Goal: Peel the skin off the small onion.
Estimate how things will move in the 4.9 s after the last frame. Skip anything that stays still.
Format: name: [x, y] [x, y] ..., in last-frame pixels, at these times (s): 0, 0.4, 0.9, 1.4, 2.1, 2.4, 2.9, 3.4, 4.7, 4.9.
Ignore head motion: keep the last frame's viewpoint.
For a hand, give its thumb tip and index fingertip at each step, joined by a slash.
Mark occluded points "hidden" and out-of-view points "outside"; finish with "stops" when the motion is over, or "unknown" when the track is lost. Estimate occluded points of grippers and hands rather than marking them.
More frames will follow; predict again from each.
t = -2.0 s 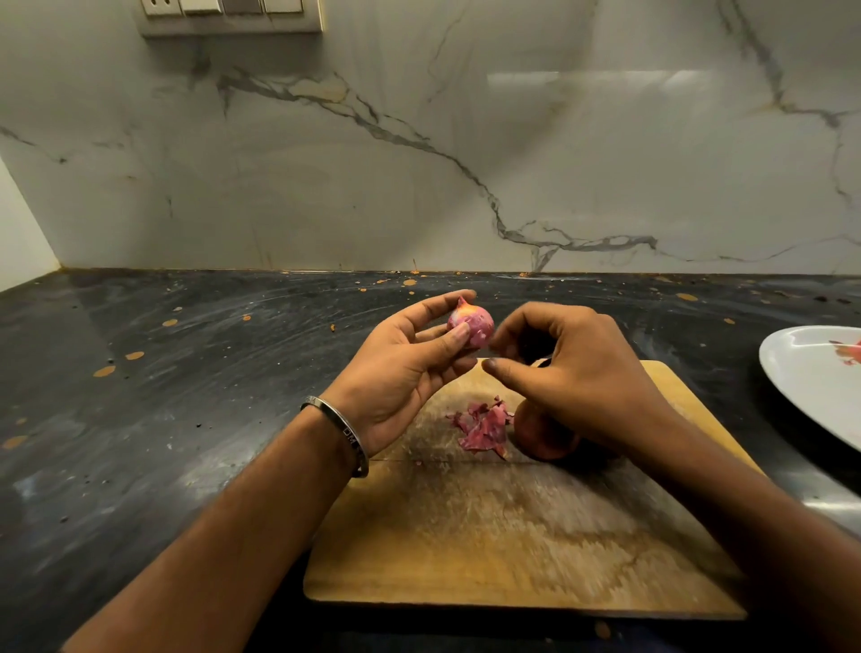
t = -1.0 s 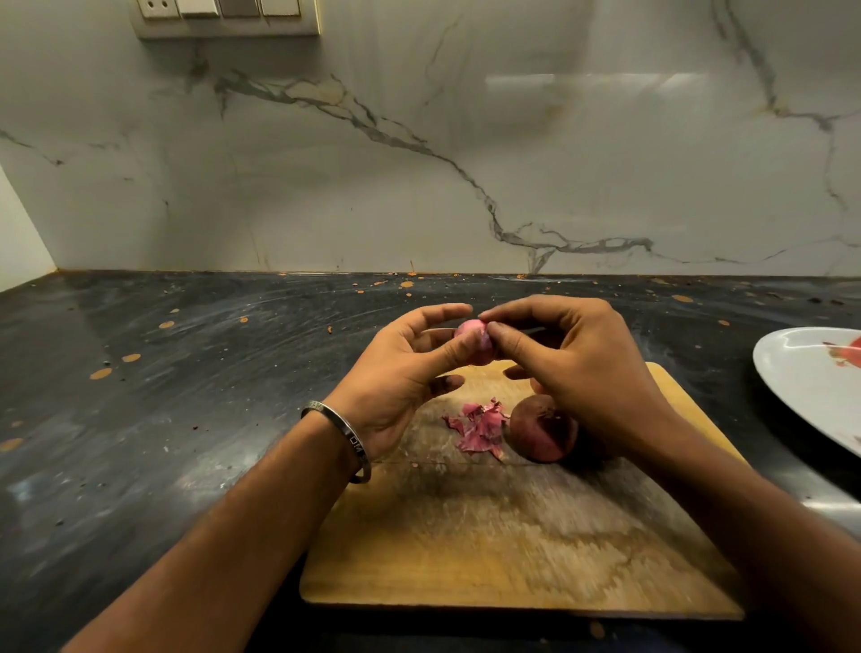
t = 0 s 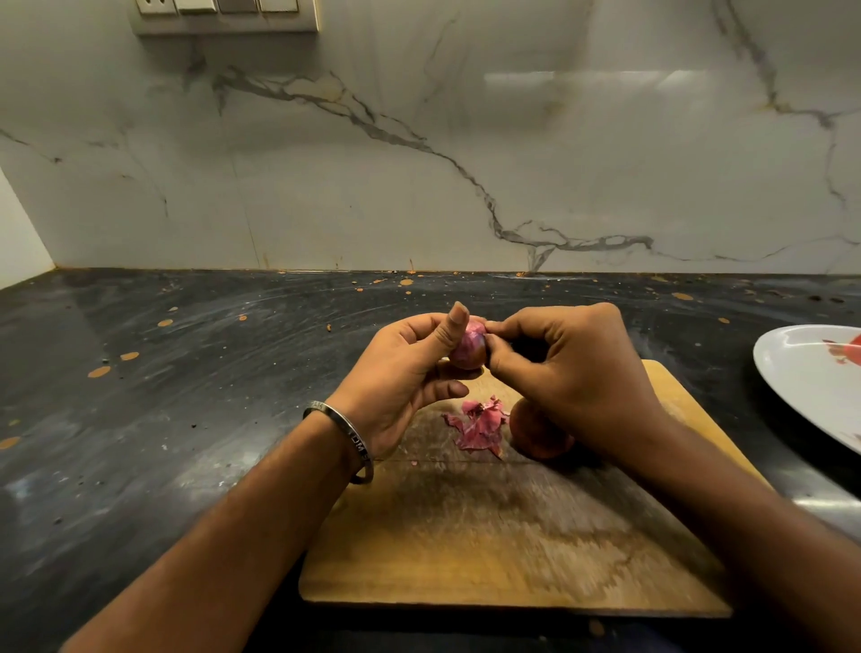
left hand: [461, 310]/[483, 332] [470, 321]/[487, 338] [459, 307]/[484, 333] [470, 321]/[486, 336] [459, 309]/[477, 324] [467, 318]/[478, 331] [466, 318]/[473, 330] [470, 328]/[479, 328] [467, 332]/[481, 319] [466, 335]/[484, 318]
right hand: [488, 343]/[483, 339] [498, 336]/[497, 335] [490, 331]/[483, 326] [497, 337]/[492, 333] [482, 335]/[486, 323] [490, 336]/[482, 330] [489, 338]/[479, 331] [495, 337]/[498, 340] [493, 324]/[498, 325] [500, 320]/[505, 324]

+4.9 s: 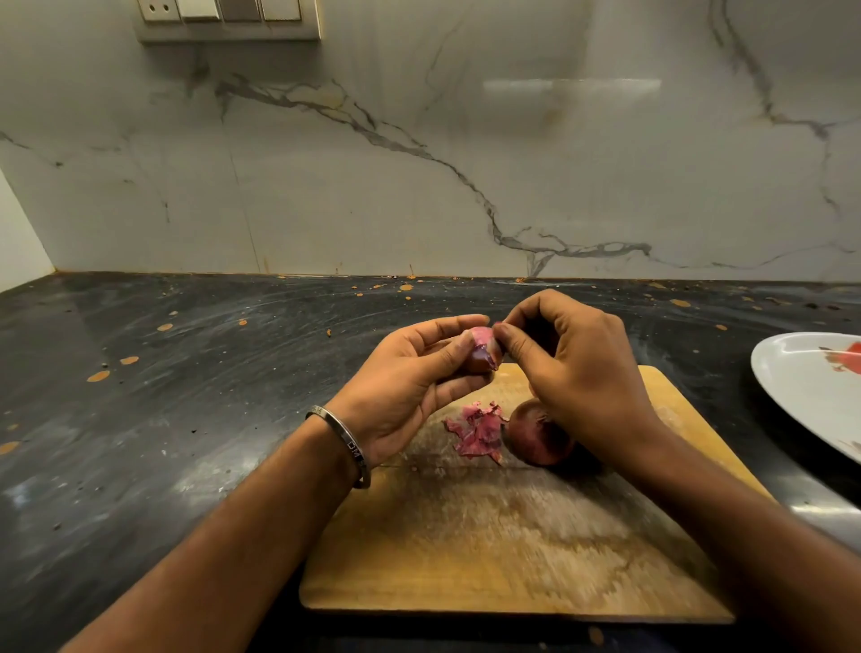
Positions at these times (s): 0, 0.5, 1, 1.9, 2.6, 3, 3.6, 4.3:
small red onion: [482, 350] [484, 354] [472, 350] [462, 342] [478, 346] [486, 349] [473, 342] [476, 348]
left hand: [467, 341]/[484, 325] [475, 352]/[492, 332] [467, 342]/[482, 325] [448, 322]/[469, 324] [461, 330]/[478, 326] [477, 345]/[492, 327] [459, 338]/[481, 318] [471, 340]/[481, 320]
right hand: [500, 327]/[505, 331] [511, 317]/[516, 322] [524, 309]/[527, 313] [486, 339]/[486, 324] [499, 331]/[491, 327] [504, 328]/[505, 329] [485, 340]/[493, 318] [497, 343]/[497, 348]

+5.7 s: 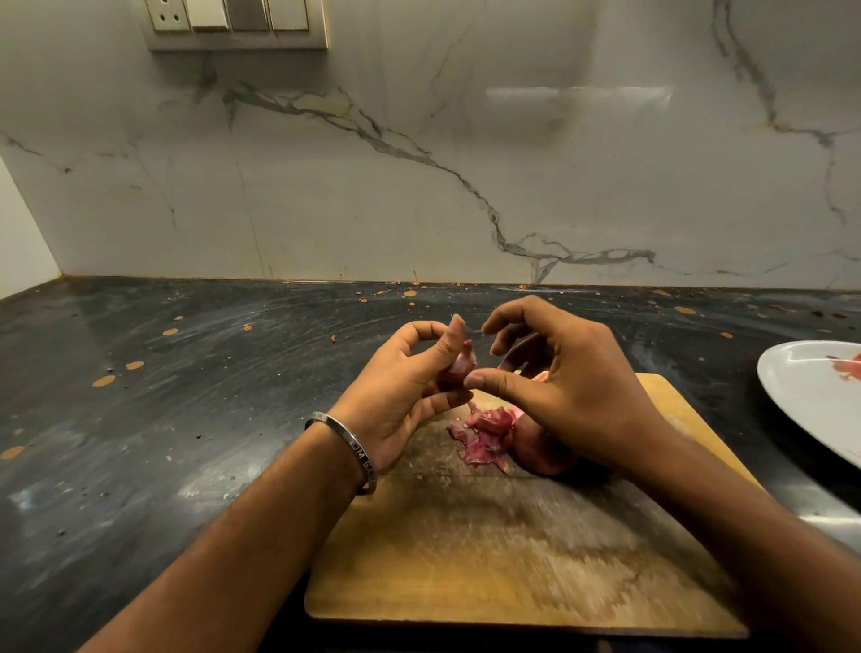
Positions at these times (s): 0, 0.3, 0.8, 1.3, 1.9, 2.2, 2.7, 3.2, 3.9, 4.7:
small red onion: [459, 364] [477, 352] [474, 348] [478, 354] [479, 353] [476, 349] [456, 332] [469, 339] [476, 357] [484, 361]
left hand: [462, 326]/[464, 339] [461, 327]/[482, 334] [474, 363]/[481, 328] [487, 377]/[484, 334] [478, 357]/[488, 330] [474, 350]/[487, 322] [447, 336]/[458, 312] [468, 347]/[474, 313] [485, 367]/[489, 331] [486, 368]/[495, 338]
right hand: [470, 378]/[481, 342] [502, 339]/[501, 335] [499, 342]/[492, 331] [506, 345]/[503, 348] [508, 338]/[506, 345] [521, 327]/[523, 334] [514, 355]/[528, 353] [500, 342]/[494, 331] [498, 350]/[493, 334] [506, 344]/[502, 348]

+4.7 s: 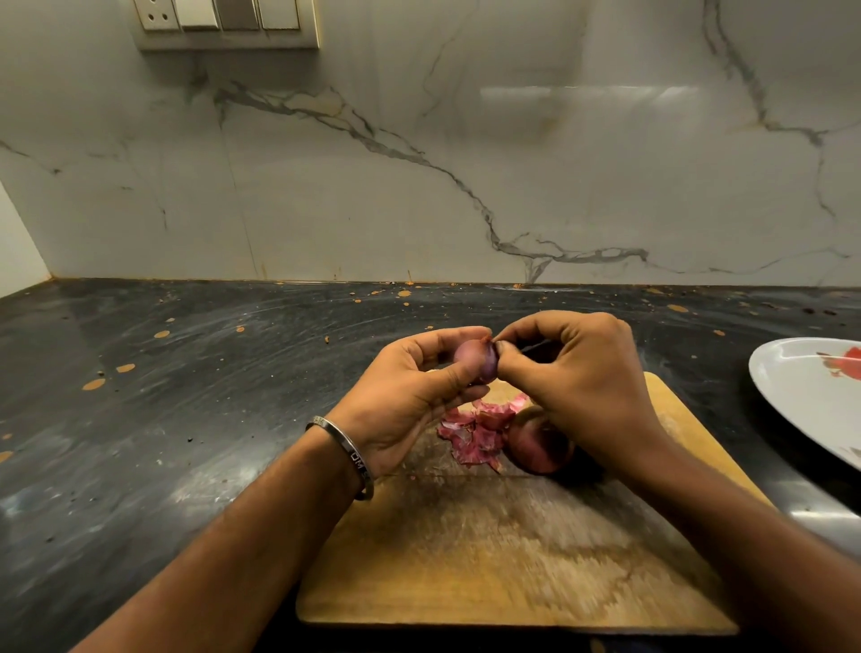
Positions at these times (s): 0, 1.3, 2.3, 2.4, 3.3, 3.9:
small red onion: [476, 361] [455, 336] [459, 342] [464, 345] [462, 346] [473, 359]
pink piece of onion skin: hidden [491, 332] [489, 348] [494, 355] [491, 517] [491, 517]
left hand: [478, 368]/[487, 338] [439, 329]/[462, 318] [446, 328]/[460, 308] [452, 330]/[469, 310] [471, 367]/[471, 323] [479, 381]/[485, 336]
right hand: [498, 344]/[494, 348] [521, 317]/[510, 331] [471, 357]/[493, 332] [476, 360]/[488, 342] [484, 343]/[487, 334] [496, 347]/[489, 340]

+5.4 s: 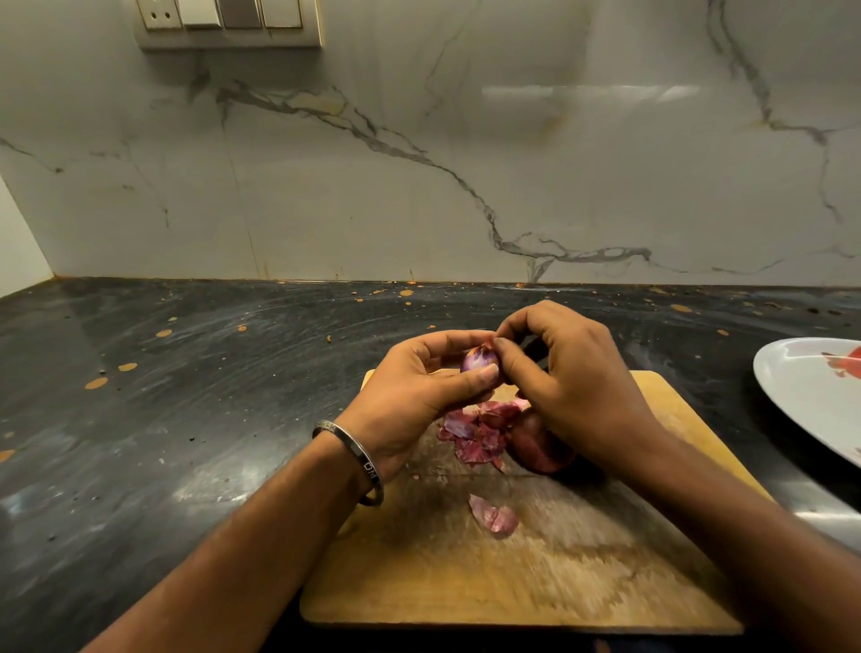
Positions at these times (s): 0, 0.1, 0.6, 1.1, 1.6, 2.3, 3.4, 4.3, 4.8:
small red onion: [482, 365] [483, 360] [469, 349] [470, 353] [476, 356] [472, 347] [469, 343] [470, 343] [477, 350]
left hand: [493, 381]/[494, 346] [488, 373]/[491, 337] [469, 361]/[476, 326] [482, 376]/[473, 331] [489, 381]/[485, 329] [480, 355]/[487, 321] [446, 336]/[483, 320] [461, 332]/[484, 320] [463, 332]/[487, 326]
right hand: [496, 343]/[498, 342] [505, 335]/[506, 339] [489, 368]/[494, 366] [496, 339]/[494, 335] [501, 358]/[493, 366] [505, 339]/[501, 350] [494, 325]/[504, 317] [495, 346]/[489, 320] [502, 353]/[501, 347]

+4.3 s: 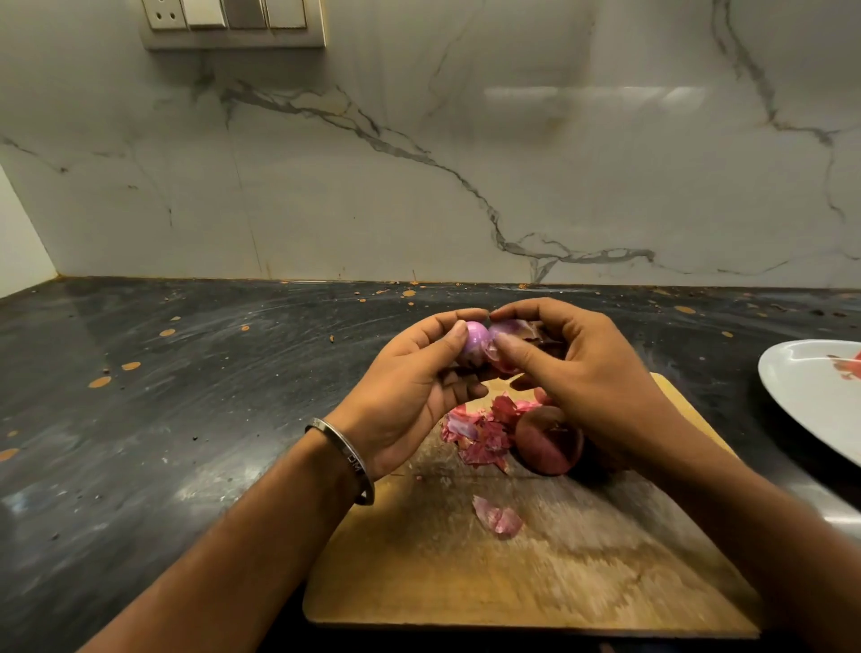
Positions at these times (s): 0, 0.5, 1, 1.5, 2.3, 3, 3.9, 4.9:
small red onion: [474, 343] [481, 351] [462, 338] [465, 346] [476, 358] [472, 348] [484, 352] [494, 361]
left hand: [465, 332]/[487, 320] [467, 332]/[490, 326] [452, 326]/[463, 307] [457, 333]/[462, 320] [485, 369]/[474, 338] [469, 346]/[472, 328] [478, 352]/[472, 319] [489, 354]/[501, 335]
right hand: [499, 346]/[493, 320] [506, 354]/[505, 347] [512, 360]/[497, 357] [487, 350]/[500, 340] [499, 352]/[496, 347] [500, 345]/[491, 333] [514, 322]/[504, 322] [512, 339]/[509, 342]

